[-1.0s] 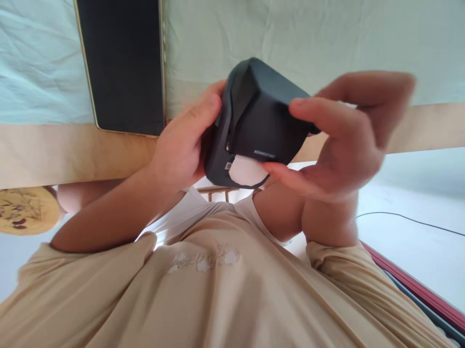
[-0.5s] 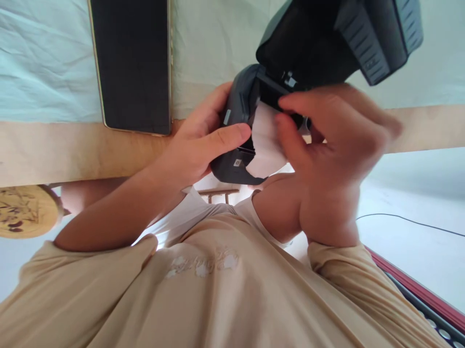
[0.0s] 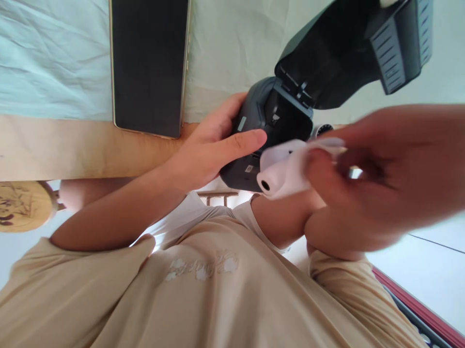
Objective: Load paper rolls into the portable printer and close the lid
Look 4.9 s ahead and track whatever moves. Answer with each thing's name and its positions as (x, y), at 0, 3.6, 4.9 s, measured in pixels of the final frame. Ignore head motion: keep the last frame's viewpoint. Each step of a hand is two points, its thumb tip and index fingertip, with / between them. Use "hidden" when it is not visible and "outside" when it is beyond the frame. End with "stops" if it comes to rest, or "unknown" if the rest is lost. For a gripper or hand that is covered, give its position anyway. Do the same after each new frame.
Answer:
dark portable printer with hinged lid: (267, 130) (261, 122) (261, 122)
white paper roll with narrow core: (285, 172) (321, 201) (301, 209)
left hand: (265, 124)/(278, 105) (314, 240)/(376, 198) (315, 251)/(338, 180)
right hand: (311, 145)/(304, 143) (328, 211)/(350, 183) (290, 217)/(314, 219)

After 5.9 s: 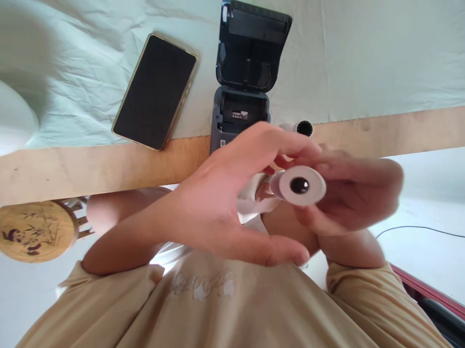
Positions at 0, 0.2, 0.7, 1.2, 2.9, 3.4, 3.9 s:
dark portable printer with hinged lid: (241, 111) (241, 111) (241, 111) (241, 111) (241, 111) (241, 111) (239, 125)
white paper roll with narrow core: (296, 186) (293, 174) (297, 167) (289, 159) hidden hidden (331, 142)
black smartphone in clear case: (155, 92) (155, 92) (155, 92) (155, 92) (164, 79) (156, 94) (156, 94)
left hand: (300, 258)/(337, 169) (287, 192)/(309, 167) (320, 181)/(318, 130) (276, 178)/(306, 137) (179, 110)/(168, 74) (223, 114)/(213, 109) (243, 137)/(223, 121)
right hand: (287, 204)/(293, 179) (291, 198)/(316, 148) (278, 187)/(301, 155) (298, 191)/(332, 128) unknown

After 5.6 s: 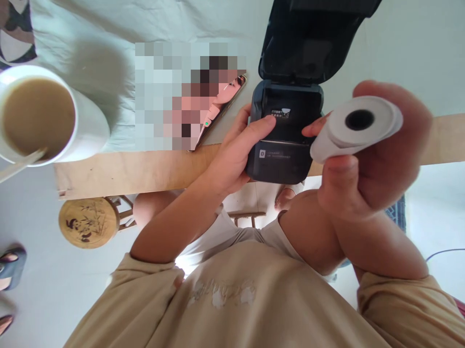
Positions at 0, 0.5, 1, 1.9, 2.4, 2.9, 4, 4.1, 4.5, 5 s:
dark portable printer with hinged lid: (285, 128) (289, 136) (289, 136) (289, 137) (291, 135) (294, 136) (294, 134) (291, 135) (294, 135) (300, 138)
white paper roll with narrow core: (354, 129) (327, 110) (306, 121) (299, 124) (314, 127) (300, 138) (293, 166) (287, 169) (287, 171) (311, 135)
left hand: (279, 112)/(272, 112) (287, 120)/(279, 110) (288, 130)/(278, 114) (291, 133)/(284, 114) (285, 124)/(279, 110) (292, 158)/(283, 111) (264, 110)/(287, 122) (261, 111)/(282, 125) (262, 108)/(287, 115) (292, 131)/(293, 119)
right hand: (318, 169)/(342, 101) (307, 132)/(333, 93) (308, 134)/(308, 128) (311, 129)/(303, 115) (327, 152)/(326, 157) unknown

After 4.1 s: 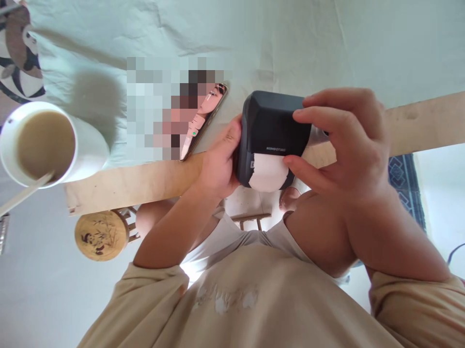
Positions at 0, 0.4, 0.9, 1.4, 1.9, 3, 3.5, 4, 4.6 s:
dark portable printer with hinged lid: (271, 137) (273, 137) (280, 139) (279, 145) (270, 137) (272, 134) (273, 139) stops
white paper roll with narrow core: (269, 170) (269, 172) (284, 136) (287, 147) (418, 91) hidden (390, 100) stops
thin white paper roll with wide black core: (318, 134) (318, 134) (318, 134) (318, 134) (318, 134) (369, 106) (286, 126) (275, 141) (271, 174)
left hand: (240, 117)/(259, 128) (239, 115)/(263, 118) (267, 134)/(271, 121) (272, 144)/(275, 122) (246, 119)/(262, 120) (255, 118)/(266, 117) (262, 127)/(264, 115) (268, 162)/(262, 121) (268, 145)/(263, 123)
right hand: (281, 158)/(293, 121) (282, 158)/(299, 124) (320, 123)/(319, 126) (287, 156)/(293, 143) (388, 96)/(395, 86) (365, 124)/(383, 70) (298, 137)/(287, 133) (355, 115)/(360, 85) (273, 155)/(283, 101)

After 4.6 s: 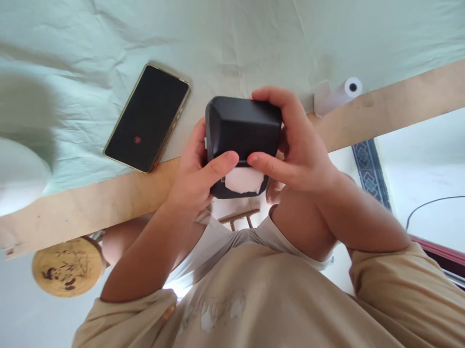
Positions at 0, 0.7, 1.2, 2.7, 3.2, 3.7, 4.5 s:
dark portable printer with hinged lid: (242, 145) (244, 148) (252, 143) (244, 139) (245, 137) (251, 141) (250, 143)
white paper roll with narrow core: (340, 96) (340, 96) (340, 96) (340, 96) (378, 81) (270, 122) (253, 144)
thin white paper roll with wide black core: (244, 179) (233, 186) (252, 139) (291, 118) stops
left hand: (236, 149)/(229, 124) (204, 124)/(218, 135) (234, 140)/(236, 118) (218, 121)/(234, 116) (221, 122)/(233, 115) (236, 130)/(240, 113) (250, 166)/(234, 124)
right hand: (242, 159)/(246, 100) (257, 177)/(255, 114) (282, 124)/(267, 116) (327, 107)/(350, 60) (387, 79)/(371, 47) (276, 123)/(261, 121) (293, 153)/(278, 131)

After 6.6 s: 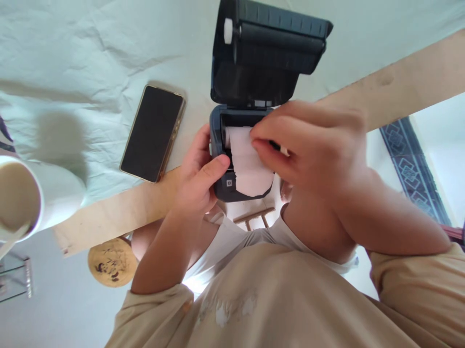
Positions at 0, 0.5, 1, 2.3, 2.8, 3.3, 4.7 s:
dark portable printer with hinged lid: (243, 147) (245, 149) hidden (236, 147) (234, 146) (239, 145) (238, 147)
white paper roll with narrow core: (244, 140) (256, 156) (374, 59) hidden (324, 82) stops
thin white paper roll with wide black core: (286, 114) (286, 114) (286, 114) hidden (239, 142) (244, 147) (238, 182)
left hand: (224, 148)/(228, 127) (229, 153)/(234, 134) unknown
right hand: (265, 131)/(260, 143) (266, 160)/(263, 150) (331, 85)/(334, 70) unknown

